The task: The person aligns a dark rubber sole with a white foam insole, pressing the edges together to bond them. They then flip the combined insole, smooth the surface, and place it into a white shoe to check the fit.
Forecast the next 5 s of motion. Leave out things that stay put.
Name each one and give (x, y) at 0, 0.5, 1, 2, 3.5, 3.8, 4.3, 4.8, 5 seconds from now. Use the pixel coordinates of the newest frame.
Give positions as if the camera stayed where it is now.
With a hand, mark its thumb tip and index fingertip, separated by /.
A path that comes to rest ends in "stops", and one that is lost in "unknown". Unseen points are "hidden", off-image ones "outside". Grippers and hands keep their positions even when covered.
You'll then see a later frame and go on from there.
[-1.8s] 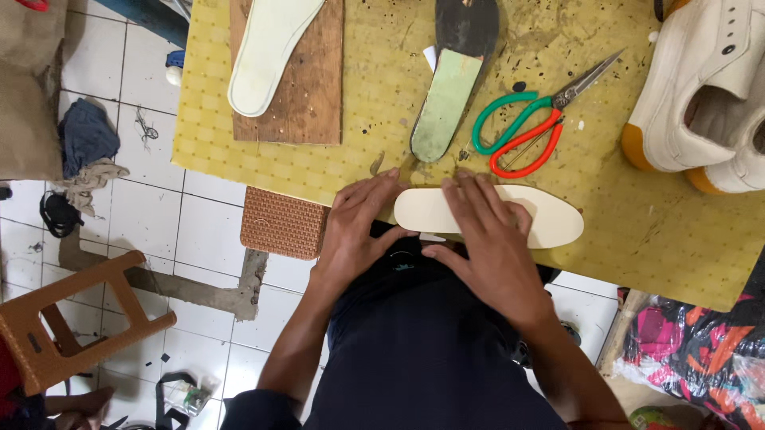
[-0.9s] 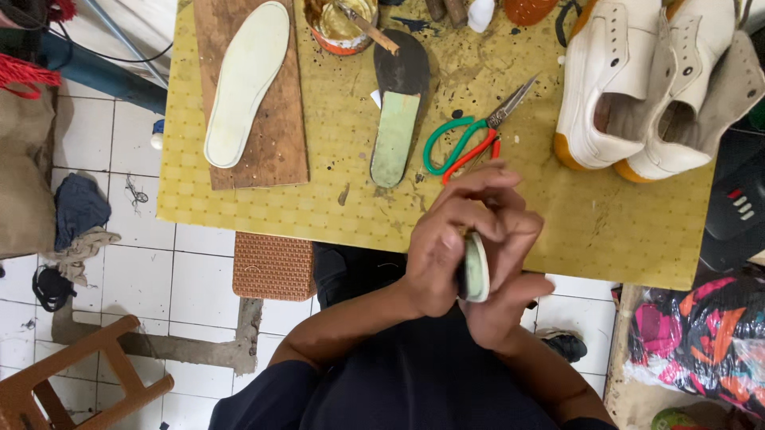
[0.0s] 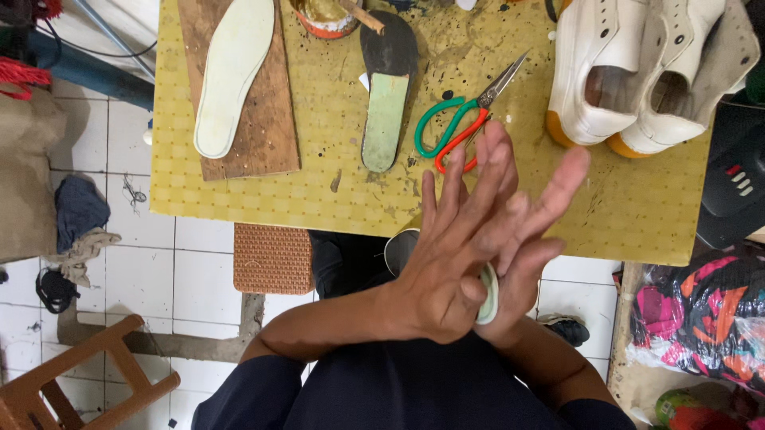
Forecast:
cream insole with black backing: (486, 293) (457, 296) (450, 286) (430, 258) (427, 251) (454, 243) (524, 241) (502, 267) (496, 268)
left hand: (514, 271)/(533, 199) (432, 242)/(489, 143) (473, 318)/(492, 208) (388, 217)/(410, 186) (400, 280)/(406, 248) (423, 274)/(419, 253) (425, 275)/(417, 248) (414, 282)/(406, 274) (420, 287)/(412, 272)
right hand: (520, 189)/(498, 144) (538, 194)/(520, 144) (614, 282)/(588, 173) (425, 289)/(437, 250) (438, 269)/(444, 254) (463, 256)/(491, 225) (493, 267)/(493, 244) (502, 270)/(455, 264) (493, 280)/(443, 262)

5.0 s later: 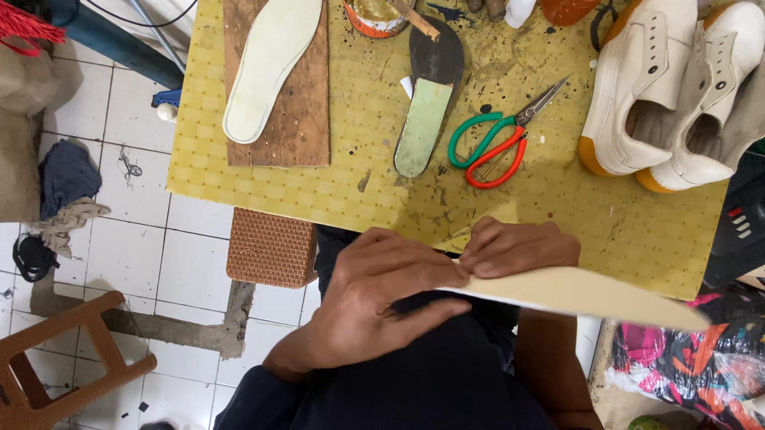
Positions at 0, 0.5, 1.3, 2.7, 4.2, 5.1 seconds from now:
cream insole with black backing: (544, 289) (528, 285) (430, 219) (416, 240) (426, 228) (477, 217)
left hand: (467, 301)/(462, 285) (475, 287)/(467, 284) (434, 245)/(436, 212) (435, 255)/(430, 243) (413, 245)/(416, 226) (467, 249)/(465, 225)
right hand: (534, 300)/(481, 277) (510, 290)/(469, 276) (474, 265)/(490, 260) (446, 270)/(463, 260) (463, 269)/(468, 258) (474, 251)/(487, 258)

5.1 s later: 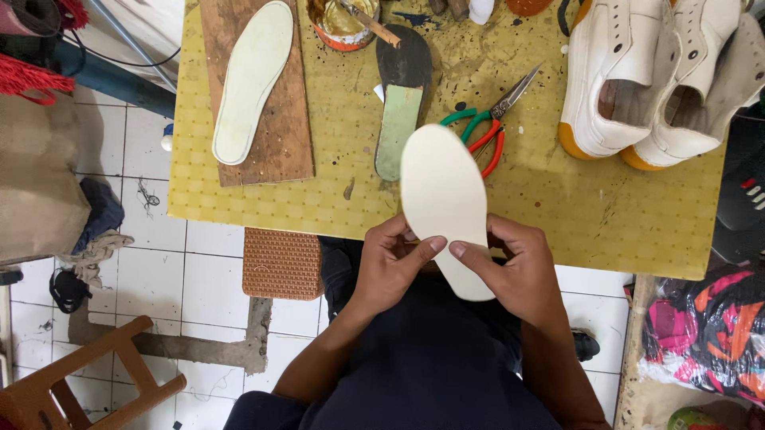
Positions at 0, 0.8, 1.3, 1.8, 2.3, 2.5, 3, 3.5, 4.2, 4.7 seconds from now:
cream insole with black backing: (449, 213) (462, 220) (475, 242) (492, 271) (500, 281) (499, 280) (493, 271) (478, 219) (619, 106) (728, 347)
white sneaker with orange trim: (611, 72) (611, 72) (611, 72) (611, 72) (611, 72) (611, 72) (611, 72) (611, 72) (646, 54) (539, 221)
left hand: (445, 245)/(442, 222) (457, 249)/(456, 233) (470, 245)/(467, 262) (481, 244)/(469, 261) (479, 226)/(470, 251) (479, 230)/(469, 249) (483, 224)/(475, 243) (402, 210)/(429, 150) (430, 216)/(444, 197) (499, 247)/(551, 179)
right hand: (448, 246)/(461, 253) (471, 239)/(473, 253) (490, 240)/(487, 256) (503, 264)/(503, 283) (504, 256)/(505, 283) (502, 255)/(504, 283) (497, 258)/(495, 264) (505, 271)/(493, 229) (608, 149)/(629, 162) (679, 339)/(637, 332)

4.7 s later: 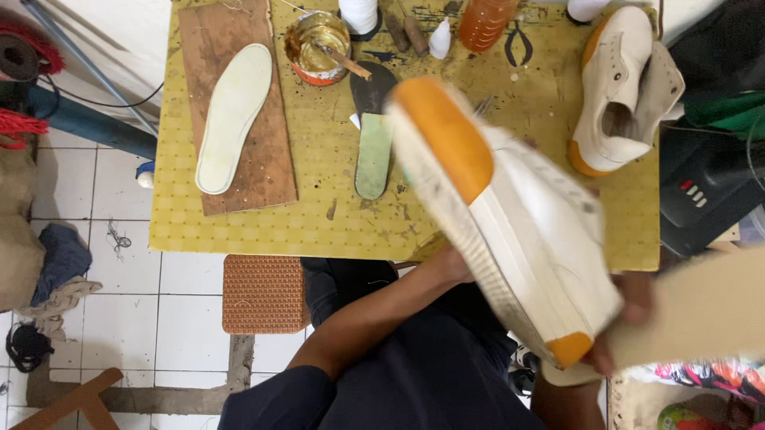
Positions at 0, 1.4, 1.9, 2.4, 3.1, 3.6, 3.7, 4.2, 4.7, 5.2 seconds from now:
cream insole with black backing: (675, 317) (468, 174) (455, 205) (460, 215) (528, 185) (613, 232) (614, 247) (594, 253) (491, 253) (449, 249)
white sneaker with orange trim: (508, 227) (426, 165) (416, 184) (421, 191) (471, 183) (527, 194) (521, 171) stops
left hand: (474, 248)/(513, 187) (448, 217)/(452, 176) (436, 265)/(444, 188) (437, 266)/(452, 202) (474, 252)/(469, 187) (532, 229)/(579, 183) (527, 218)/(580, 186) (555, 226)/(587, 196) (466, 206)/(471, 194) (415, 187)/(400, 216)
right hand: (636, 315)/(602, 315) (485, 211)/(526, 152) (470, 245)/(484, 197) (473, 251)/(484, 205) (488, 251)/(546, 177) (626, 243)/(615, 208) (616, 253)/(610, 223) (587, 261)/(597, 224) (502, 279)/(496, 285) (469, 285)/(472, 245)

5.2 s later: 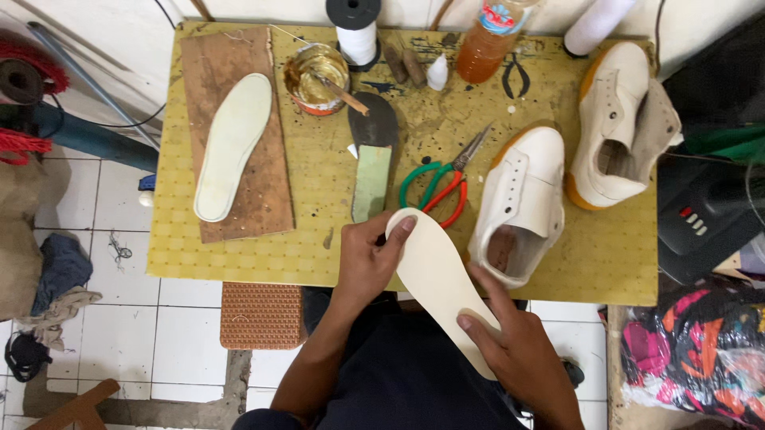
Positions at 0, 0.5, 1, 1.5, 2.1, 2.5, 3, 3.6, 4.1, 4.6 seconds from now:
cream insole with black backing: (445, 290) (436, 179) (430, 175) (430, 175) (430, 178) (428, 182) (519, 201) (619, 155) (609, 145) (604, 145)
white foam insole with traced outline: (231, 146) (231, 146) (231, 146) (234, 159) (294, 187) (299, 186) (292, 187) (292, 187) (292, 187) (285, 231)
dark sole with green heel pad: (374, 159) (374, 159) (374, 159) (397, 171) (520, 155) (486, 175) (681, 236) (729, 212) (688, 239) (663, 267)
scissors with green and orange handles: (447, 177) (447, 177) (447, 177) (447, 177) (447, 177) (447, 177) (447, 177) (445, 152) stops
left hand: (412, 227)/(396, 254) (291, 205)/(286, 186) (248, 209)/(189, 188) (230, 220)/(184, 211) (271, 248)/(243, 238) (293, 251)/(262, 237) (361, 246)/(341, 221) (415, 208)/(430, 185) (303, 231)/(270, 204) (269, 286)/(232, 260)
right hand: (464, 324)/(469, 281) (425, 242)/(438, 197) (359, 228)/(353, 195) (367, 235)/(372, 209) (445, 225)/(479, 220) (445, 237)/(470, 238) (538, 274)/(634, 276) (634, 206)/(704, 231) (645, 211)/(706, 214) (705, 291)/(691, 293)

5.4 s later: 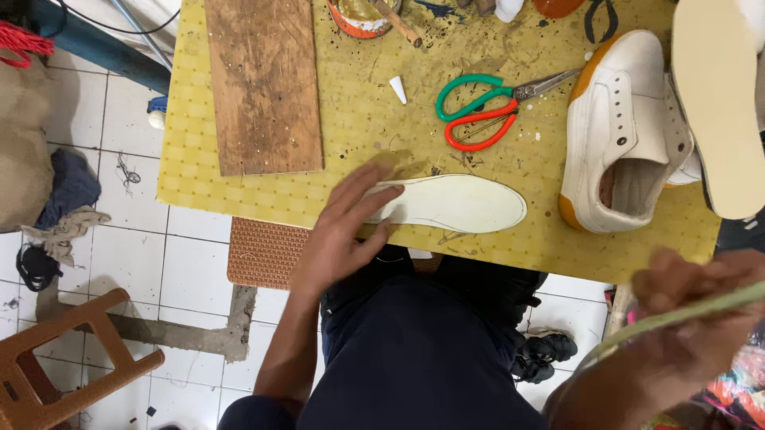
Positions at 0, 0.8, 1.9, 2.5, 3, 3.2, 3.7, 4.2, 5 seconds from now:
white foam insole with traced outline: (440, 203) (417, 201) (373, 202) (330, 216) (323, 231) (326, 239) (339, 251) (363, 267) (361, 270)
dark sole with green heel pad: (687, 314) (431, 279) (404, 210) (421, 256) (388, 262) (414, 276) (416, 281) (381, 278) (379, 281)
left hand: (392, 224)/(401, 196) (401, 305)/(385, 243) (380, 230)/(347, 186) (288, 251)/(313, 199) (274, 253)/(350, 206) (277, 261)/(360, 216) (286, 276)/(379, 230) (280, 283)/(373, 241) (276, 286)/(366, 242)
right hand: (667, 330)/(712, 285) (450, 340)/(439, 271) (409, 236)/(397, 192) (408, 298)/(417, 224) (386, 291)/(385, 227) (408, 301)/(430, 247) (408, 308)/(433, 256) (405, 306)/(424, 263) (408, 313)/(424, 263)

